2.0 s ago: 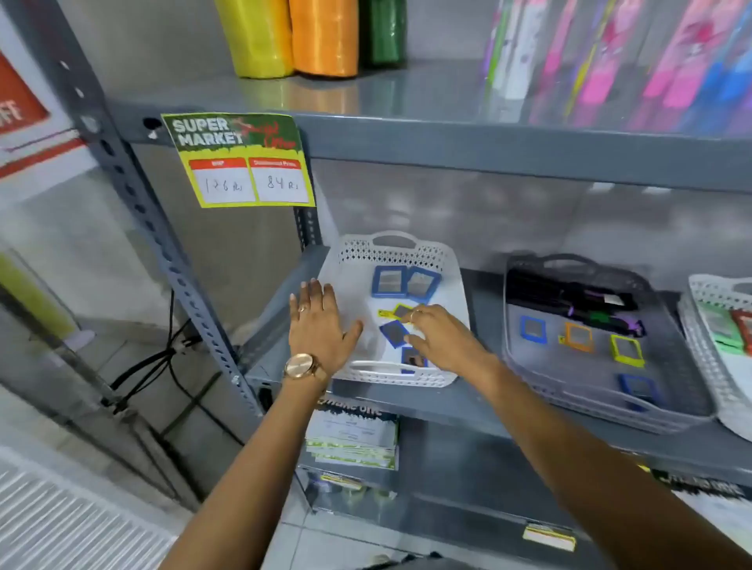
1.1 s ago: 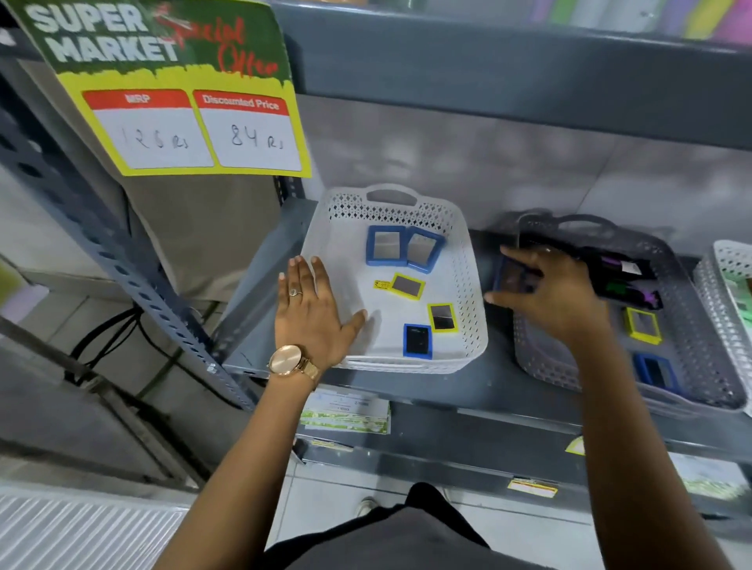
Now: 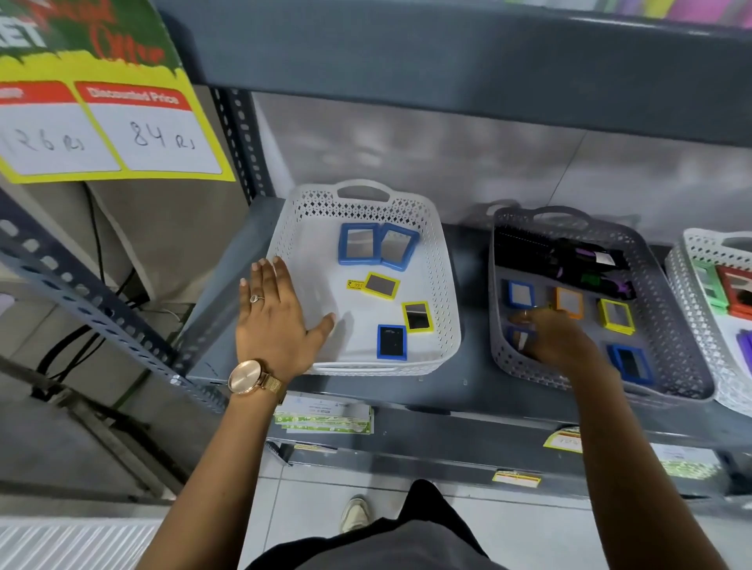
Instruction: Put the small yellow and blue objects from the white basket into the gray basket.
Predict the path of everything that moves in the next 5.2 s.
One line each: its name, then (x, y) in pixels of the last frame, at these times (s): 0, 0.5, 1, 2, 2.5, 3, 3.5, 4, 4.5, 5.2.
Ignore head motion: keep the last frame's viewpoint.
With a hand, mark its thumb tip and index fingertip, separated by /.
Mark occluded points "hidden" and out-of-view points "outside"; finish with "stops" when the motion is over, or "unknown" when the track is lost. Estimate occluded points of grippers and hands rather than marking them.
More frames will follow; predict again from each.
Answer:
small blue mirror: (392, 342) (390, 341) (458, 281) (522, 340) stops
small yellow mirror: (417, 316) (417, 316) (417, 316) (417, 316) (407, 317) (432, 281) (560, 338) (565, 352) (568, 354) (573, 356)
right hand: (522, 348)/(513, 320) (396, 347)/(391, 320) (448, 303)/(449, 282) (518, 334)/(521, 295) (405, 339)/(412, 316) (416, 304)/(419, 258) (552, 359)/(561, 344) (578, 364)/(557, 338) (474, 273)/(476, 248) (379, 290)/(382, 280)

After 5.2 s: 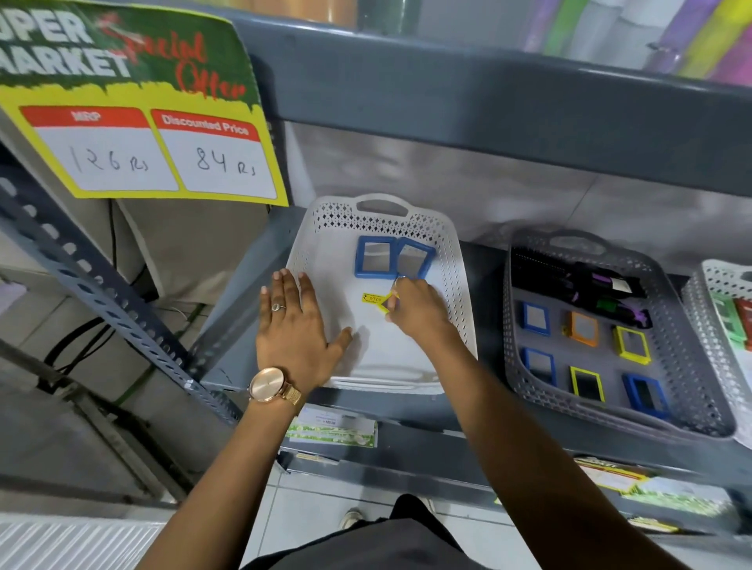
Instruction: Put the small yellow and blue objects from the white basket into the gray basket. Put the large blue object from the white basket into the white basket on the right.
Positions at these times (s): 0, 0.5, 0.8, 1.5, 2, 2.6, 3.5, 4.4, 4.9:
small yellow mirror: (390, 303) (512, 294) (601, 365) (580, 386) (589, 385) stops
large blue mirror: (376, 256) (376, 256) (376, 256) (376, 256) (376, 256) (371, 256) outside outside outside
left hand: (350, 323)/(298, 272) (358, 322)/(299, 274) (360, 326)/(299, 281) (360, 326)/(300, 281) (362, 321)/(301, 274) (358, 319)/(299, 274) (562, 345)/(492, 293) (543, 332)/(477, 294) (530, 333)/(473, 289)
right hand: (395, 305)/(398, 295) (515, 293)/(521, 291) (590, 368)/(613, 376) (584, 374)/(611, 369) (377, 283)/(399, 263) (357, 257)/(382, 244) outside (677, 306)/(684, 292) (405, 283)/(419, 271)

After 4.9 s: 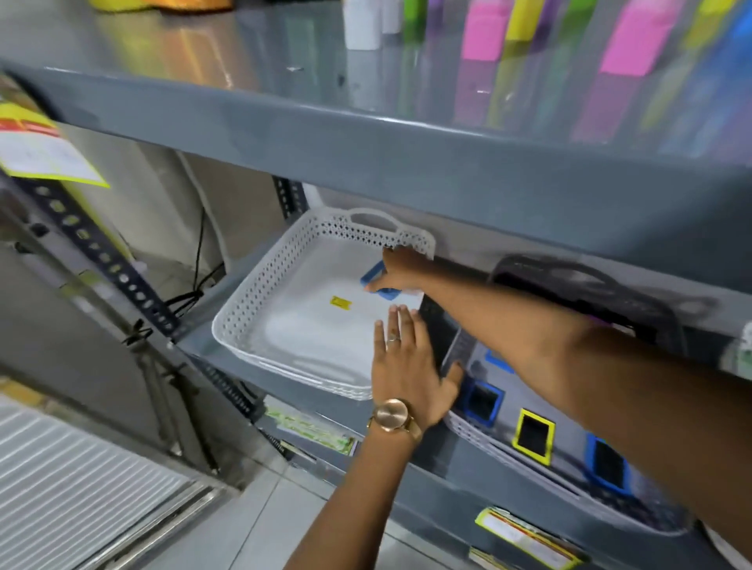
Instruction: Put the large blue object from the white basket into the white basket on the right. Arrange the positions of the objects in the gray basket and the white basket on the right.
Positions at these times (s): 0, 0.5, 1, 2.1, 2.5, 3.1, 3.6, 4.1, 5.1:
large blue mirror: (381, 280) (406, 248) (665, 404) outside outside stops
gray plastic basket: (564, 394) (564, 394) (564, 394) (564, 394) (562, 382) (571, 382) (562, 378) stops
left hand: (459, 358)/(414, 304) (460, 358)/(414, 303) (560, 383)/(498, 309) (530, 372)/(490, 314) (461, 371)/(464, 309) (473, 365)/(470, 306) outside/(741, 391) outside (436, 339)/(398, 288)
right hand: (364, 291)/(388, 284) (404, 267)/(411, 268) (641, 434)/(665, 368) (734, 454)/outside (647, 451)/(648, 396) (678, 432)/(682, 367) outside outside (461, 367)/(465, 325)

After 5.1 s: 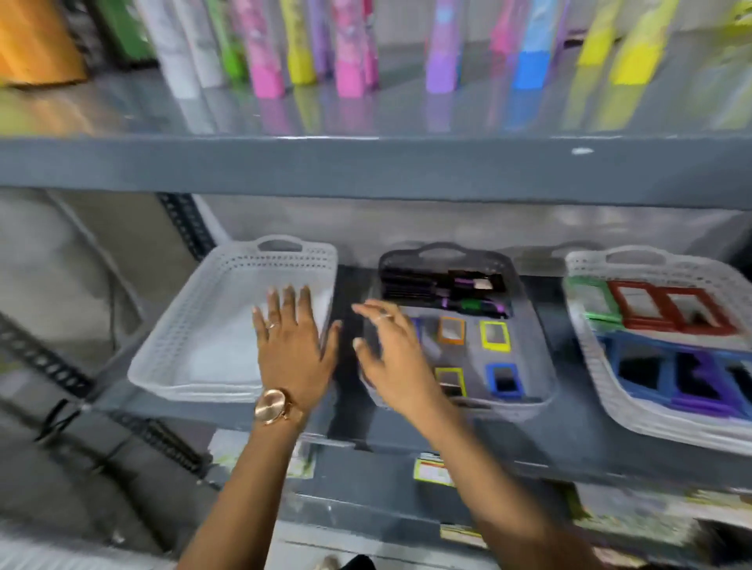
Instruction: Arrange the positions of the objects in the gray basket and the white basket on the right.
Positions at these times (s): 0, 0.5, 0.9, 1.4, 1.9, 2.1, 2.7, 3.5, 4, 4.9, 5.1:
large blue mirror: (640, 365) (640, 365) (640, 365) (640, 365) (640, 365) (640, 365) (640, 365) (652, 374) (646, 385) (638, 374) (638, 374)
white basket with large colorful mirrors: (670, 347) (670, 347) (670, 347) (670, 347) (670, 347) (670, 347) (715, 346) (694, 350) stops
white basket with yellow sticker: (244, 320) (284, 329) (280, 327) (241, 325) stops
left hand: (335, 323)/(299, 290) (201, 343)/(165, 320) (193, 342)/(153, 317) (375, 335)/(349, 291) (375, 354)/(368, 318) (439, 329)/(403, 281) (627, 371)/(590, 314) (652, 408)/(629, 367) (670, 417)/(645, 366) (447, 351)/(441, 325) (407, 390)/(422, 356)
right hand: (358, 338)/(355, 305) (302, 355)/(321, 308) (297, 356)/(316, 310) (470, 329)/(479, 316) (531, 361)/(540, 299) (622, 313)/(639, 280) outside (693, 425)/(660, 351) (728, 431)/(675, 337) (496, 365)/(481, 326) (453, 388)/(442, 365)

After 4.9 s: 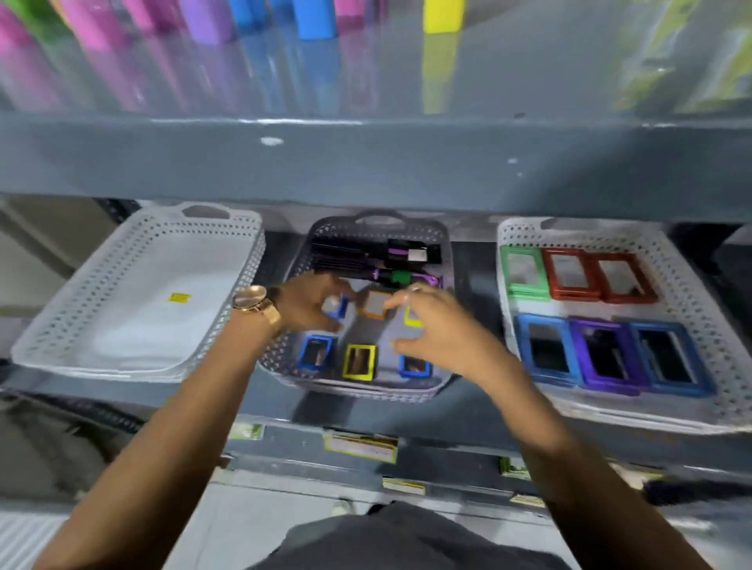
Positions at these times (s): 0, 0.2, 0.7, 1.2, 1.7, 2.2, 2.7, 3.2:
left hand: (348, 330)/(354, 301) (314, 368)/(338, 331) (317, 364)/(339, 353) (361, 309)/(376, 287) (376, 322)/(393, 282) (371, 325)/(399, 255) (351, 376)/(383, 339) (354, 371)/(390, 346)
right hand: (393, 345)/(385, 304) (363, 365)/(357, 341) (357, 365)/(351, 348) (394, 329)/(397, 287) (413, 332)/(405, 281) (410, 333)/(403, 279) (409, 374)/(401, 333) (401, 352)/(403, 341)

